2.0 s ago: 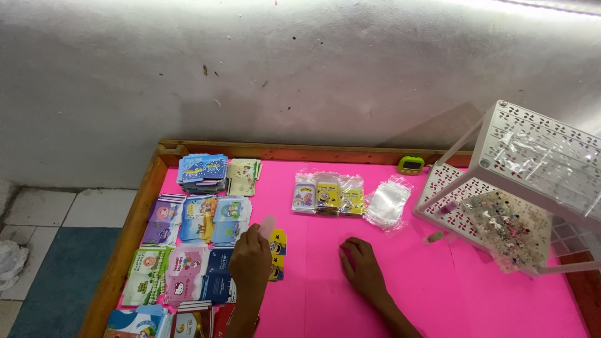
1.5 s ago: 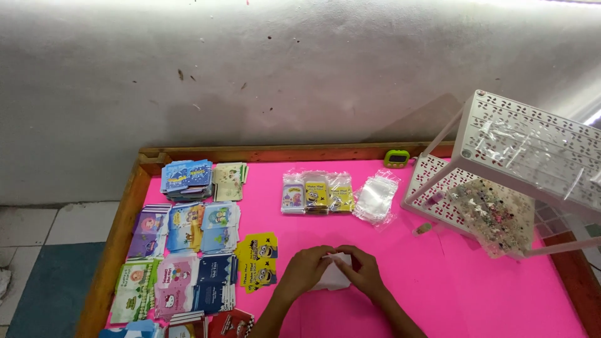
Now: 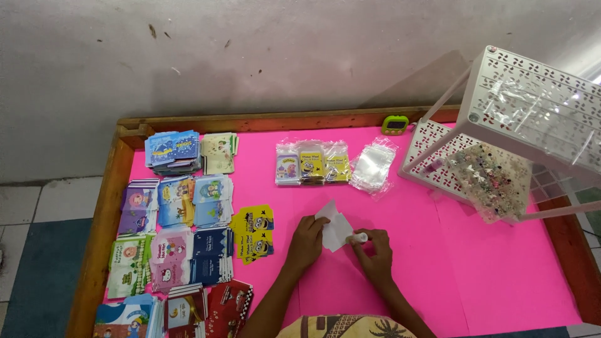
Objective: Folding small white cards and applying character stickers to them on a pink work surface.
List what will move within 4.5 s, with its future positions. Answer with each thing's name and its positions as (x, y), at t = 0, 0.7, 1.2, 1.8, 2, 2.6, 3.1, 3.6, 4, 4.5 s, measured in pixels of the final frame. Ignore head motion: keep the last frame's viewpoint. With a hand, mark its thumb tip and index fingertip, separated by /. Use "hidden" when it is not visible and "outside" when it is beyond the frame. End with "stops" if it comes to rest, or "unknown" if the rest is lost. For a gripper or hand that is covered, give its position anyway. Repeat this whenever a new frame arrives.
glue stick: (358, 238) (356, 226) (355, 225) (355, 236) (355, 220) (353, 236) (356, 222) (356, 231) (338, 250) (345, 215)
right hand: (351, 242)/(357, 232) (349, 229)/(354, 221) (349, 230)/(353, 221) (349, 240)/(354, 232) (348, 225)/(352, 215) (349, 241)/(352, 233) (350, 228)/(354, 219) (351, 234)/(353, 227) (333, 255)/(336, 246) (340, 219)/(344, 210)

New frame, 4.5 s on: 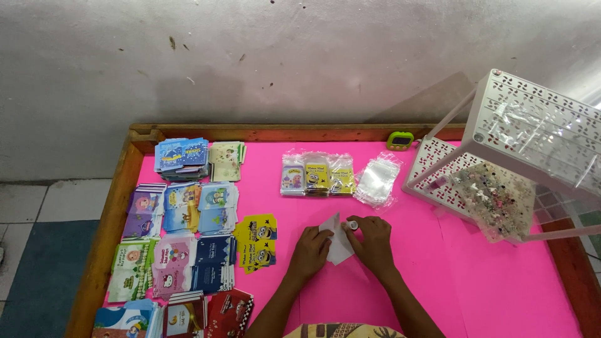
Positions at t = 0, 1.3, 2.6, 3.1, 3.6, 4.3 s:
glue stick: (350, 225) (352, 231) (362, 240) (357, 244) (352, 232) (363, 240)
right hand: (345, 229)/(349, 220) (349, 237)/(350, 226) (357, 245)/(359, 238) (351, 250)/(353, 242) (347, 237)/(350, 228) (357, 245)/(359, 237)

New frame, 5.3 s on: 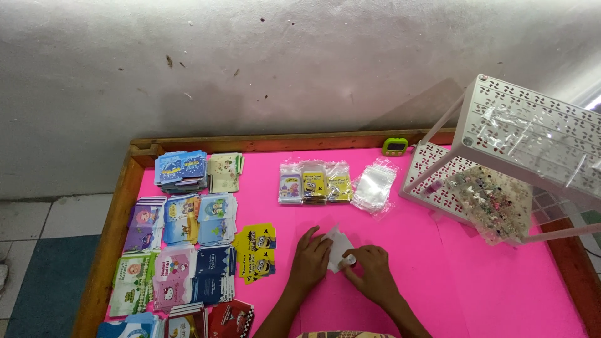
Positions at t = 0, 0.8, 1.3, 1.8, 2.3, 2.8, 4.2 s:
glue stick: (348, 260) (373, 243) (409, 224) (412, 219) stops
left hand: (329, 250)/(330, 241) (326, 250)/(332, 246) (345, 279)/(343, 255) (343, 277)/(341, 251) (340, 278)/(337, 254) (331, 266)/(334, 257) (327, 258)/(327, 260)
right hand: (343, 266)/(346, 257) (372, 248)/(375, 242) (399, 229)/(406, 218) (402, 227)/(413, 216) (364, 268)/(372, 254) (351, 269)/(349, 263) (348, 262)/(351, 262)

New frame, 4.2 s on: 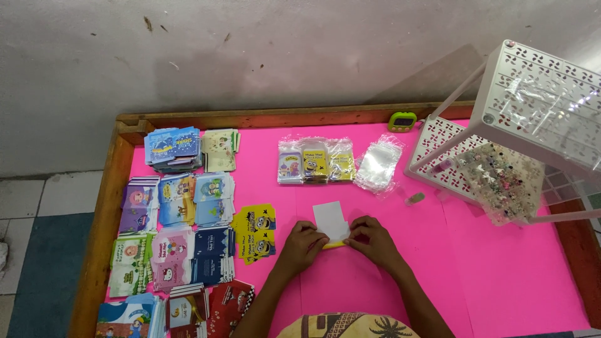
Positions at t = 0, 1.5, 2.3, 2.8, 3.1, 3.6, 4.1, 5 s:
left hand: (327, 238)/(326, 239) (331, 246)/(332, 245) (318, 248)/(326, 240) stops
right hand: (348, 242)/(351, 241) (351, 241)/(355, 234) (336, 249)/(342, 252) (330, 249)/(343, 251) (332, 249)/(345, 251) (351, 245)/(359, 248) (352, 244)/(359, 248) (338, 247)/(346, 250)

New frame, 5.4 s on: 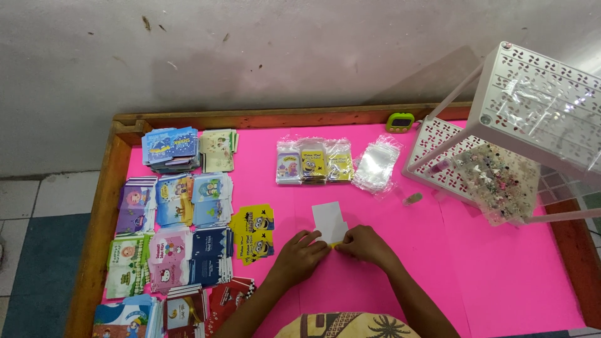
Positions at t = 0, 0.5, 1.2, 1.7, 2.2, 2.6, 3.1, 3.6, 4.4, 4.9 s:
yellow printed card with white back: (330, 225) (330, 224) (328, 225) (315, 229) (325, 243) stops
left hand: (323, 253)/(327, 246) (319, 256)/(324, 247) (317, 255)/(319, 248) (326, 259)/(328, 249) (320, 231)/(320, 221) (320, 231)/(321, 224) (317, 231)/(320, 232) (315, 239)/(321, 227) (318, 231)/(320, 230) (316, 236)/(319, 232)
right hand: (341, 250)/(346, 253) (353, 246)/(358, 250) (337, 248)/(344, 252) (349, 235)/(352, 225) (338, 240)/(333, 221) (336, 240)/(331, 225) (338, 242)/(332, 225) (342, 242)/(334, 226) (338, 231)/(338, 229) (343, 238)/(338, 232)

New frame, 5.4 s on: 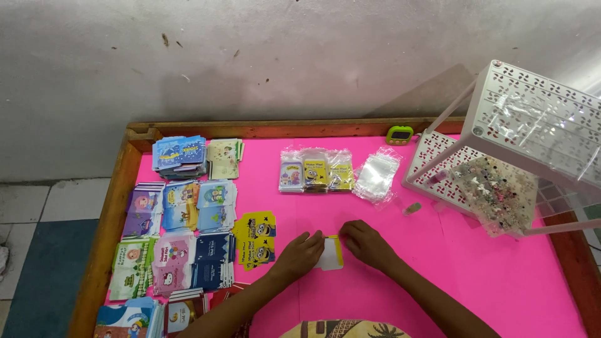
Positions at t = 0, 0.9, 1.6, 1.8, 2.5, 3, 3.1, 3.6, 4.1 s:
left hand: (316, 249)/(321, 238) (319, 253)/(326, 238) (315, 258)/(320, 245) stops
right hand: (347, 240)/(342, 233) (347, 239)/(342, 234) (325, 239)/(334, 245) (325, 238)/(333, 244) (336, 238)/(342, 244) (343, 237)/(349, 241) (344, 236)/(348, 240) (324, 239)/(331, 245) (337, 239)/(343, 243)

